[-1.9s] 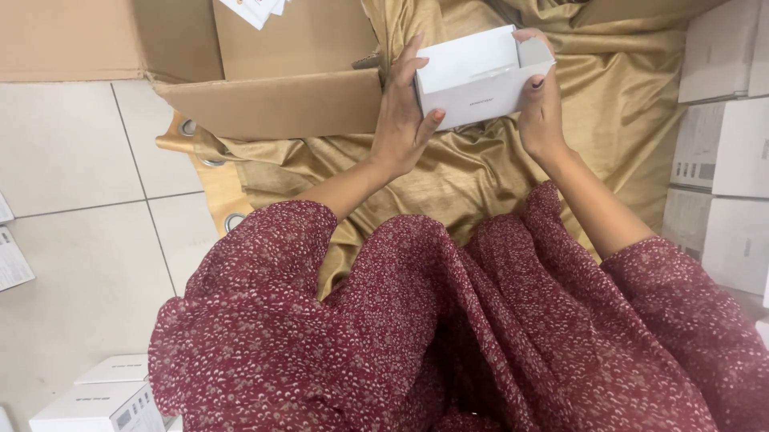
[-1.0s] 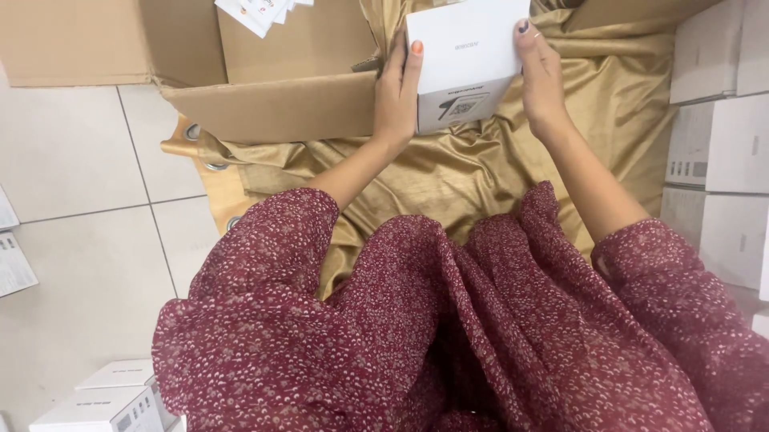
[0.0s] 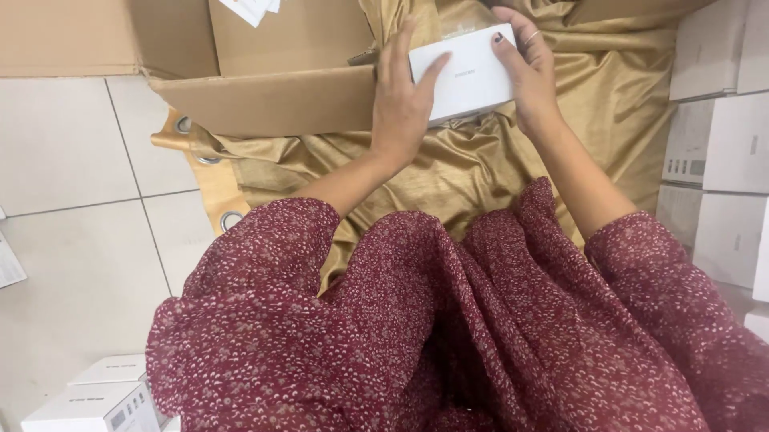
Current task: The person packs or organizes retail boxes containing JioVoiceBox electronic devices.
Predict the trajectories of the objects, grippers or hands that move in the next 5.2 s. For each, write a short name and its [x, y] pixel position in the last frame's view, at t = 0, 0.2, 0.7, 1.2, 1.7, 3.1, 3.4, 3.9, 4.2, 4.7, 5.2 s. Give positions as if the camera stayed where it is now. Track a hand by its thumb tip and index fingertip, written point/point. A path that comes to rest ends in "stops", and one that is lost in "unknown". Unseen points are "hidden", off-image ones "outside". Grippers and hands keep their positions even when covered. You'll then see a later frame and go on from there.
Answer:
white JioVoiceBox retail box: [465, 74] [475, 72] [485, 70] outside outside outside outside outside hidden hidden hidden
left hand: [436, 83]/[441, 46] [469, 114]/[470, 34] [475, 73]/outside outside outside unknown
right hand: [498, 39]/[498, 12] [499, 38]/[498, 16] [545, 86]/[531, 67] [639, 193]/outside unknown

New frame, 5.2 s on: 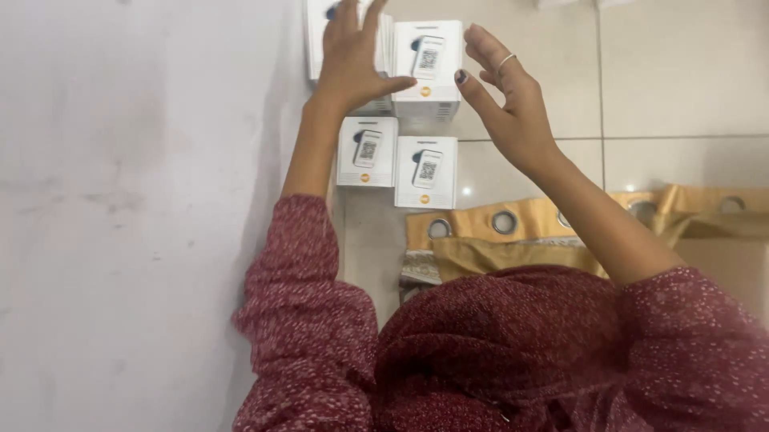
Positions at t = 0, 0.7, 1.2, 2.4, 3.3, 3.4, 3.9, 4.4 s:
white JioVoiceBox retail box: [346, 38] [360, 61] [345, 35] outside outside outside outside outside
left hand: [414, 77]/outside [379, 102]/[378, 22] [392, 78]/[354, 10] outside outside outside outside outside
right hand: [465, 78]/[478, 24] [417, 116]/[425, 93] [415, 99]/[423, 82] outside outside outside outside outside

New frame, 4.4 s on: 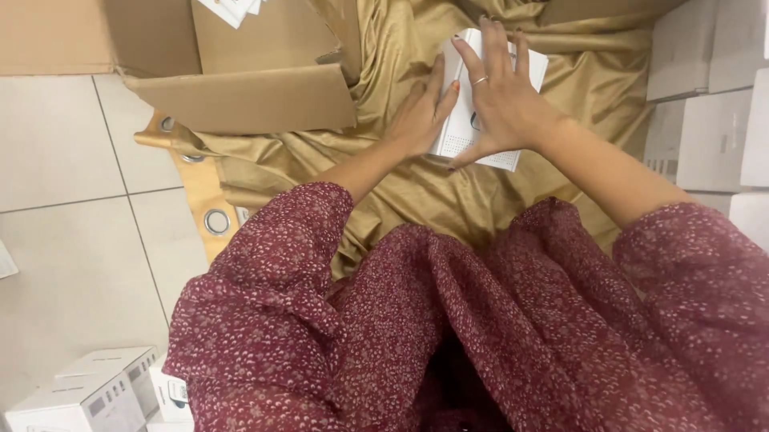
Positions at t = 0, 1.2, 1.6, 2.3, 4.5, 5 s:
white JioVoiceBox retail box: [487, 102] [469, 87] [471, 76] [456, 71] [449, 63] [448, 50]
left hand: [458, 85]/[437, 49] [449, 122]/[426, 44] [430, 64]/[412, 15] [411, 28]/[397, 8] [441, 84]/[433, 16] [476, 39]/outside
right hand: [453, 168]/[464, 41] [479, 31]/[477, 23] [536, 9]/[536, 22] [501, 180]/[509, 175] [449, 101]/[470, 13] [485, 35]/outside

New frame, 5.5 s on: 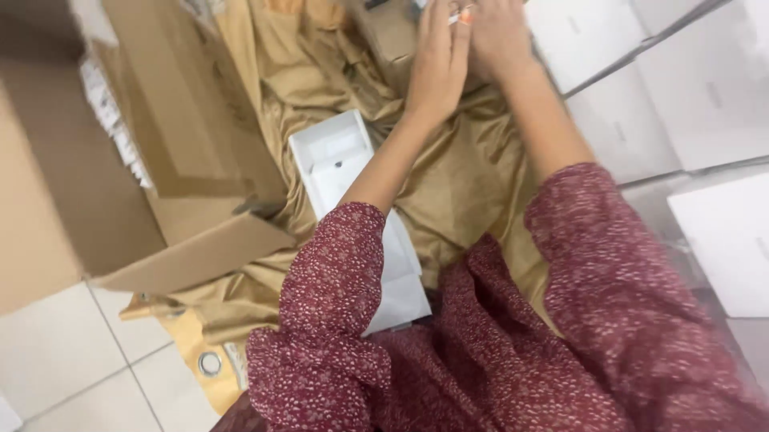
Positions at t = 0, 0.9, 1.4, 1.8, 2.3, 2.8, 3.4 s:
white JioVoiceBox retail box: [339, 174] [339, 174] [339, 174] [339, 174] [339, 174] [339, 174] [395, 193]
plastic-wrapped QR speaker device: hidden hidden outside outside [461, 78] [369, 173] [379, 163]
left hand: [465, 19]/outside outside outside outside [413, 92]/[368, 45] [372, 220]/[337, 163] [371, 200]/[340, 154]

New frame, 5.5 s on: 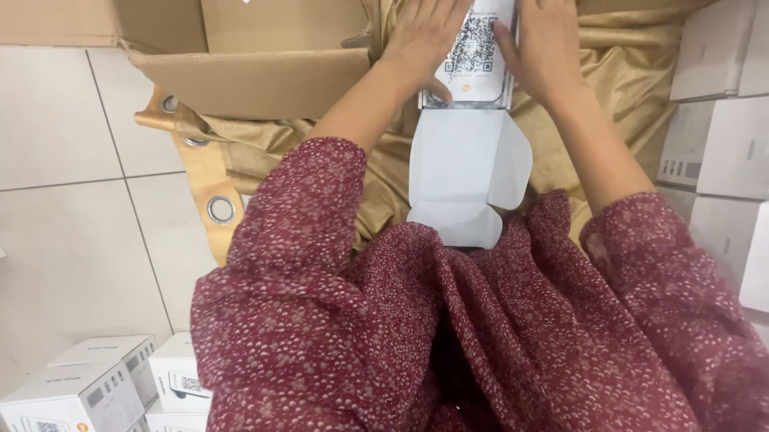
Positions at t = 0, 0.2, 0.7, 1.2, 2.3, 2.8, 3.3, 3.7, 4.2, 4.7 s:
plastic-wrapped QR speaker device: [471, 50] [472, 48] [470, 43] [473, 40] [441, 58] stops
white QR code leaflet: hidden hidden hidden hidden hidden hidden hidden outside outside [310, 5]
left hand: [442, 95]/outside [443, 105]/outside [462, 109]/outside [478, 75]/outside outside outside outside outside outside [192, 9]/outside
right hand: [502, 35]/outside [482, 35]/outside [482, 26]/outside [480, 38]/outside outside [301, 23]/[322, 12] [292, 51]/[320, 26] [284, 30]/[310, 15] outside outside

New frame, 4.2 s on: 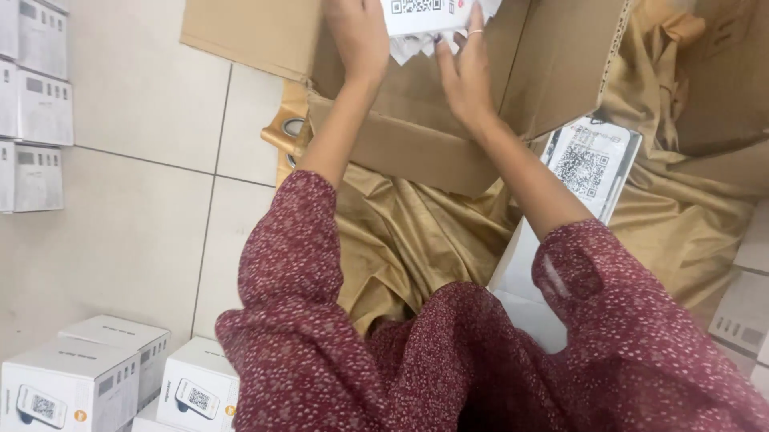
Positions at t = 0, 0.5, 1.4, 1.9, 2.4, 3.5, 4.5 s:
white JioVoiceBox retail box: [579, 190] [579, 190] [561, 193] [568, 200] [562, 200] [558, 223] [580, 178]
white QR code leaflet: [427, 12] [483, 74] [574, 174] [584, 180] [586, 183] [586, 183] hidden
left hand: outside [492, 86]/[435, 49] [541, 204]/[525, 160] [495, 192]/[525, 161] [473, 269]/[518, 242] [522, 233]/[542, 155] [554, 204]/[530, 122]
right hand: [440, 41]/[477, 3] [673, 112]/[688, 109] [585, 201]/[614, 147] [633, 217]/[619, 181] [596, 300]/[579, 269] [598, 305]/[641, 238] [608, 191]/[607, 178]

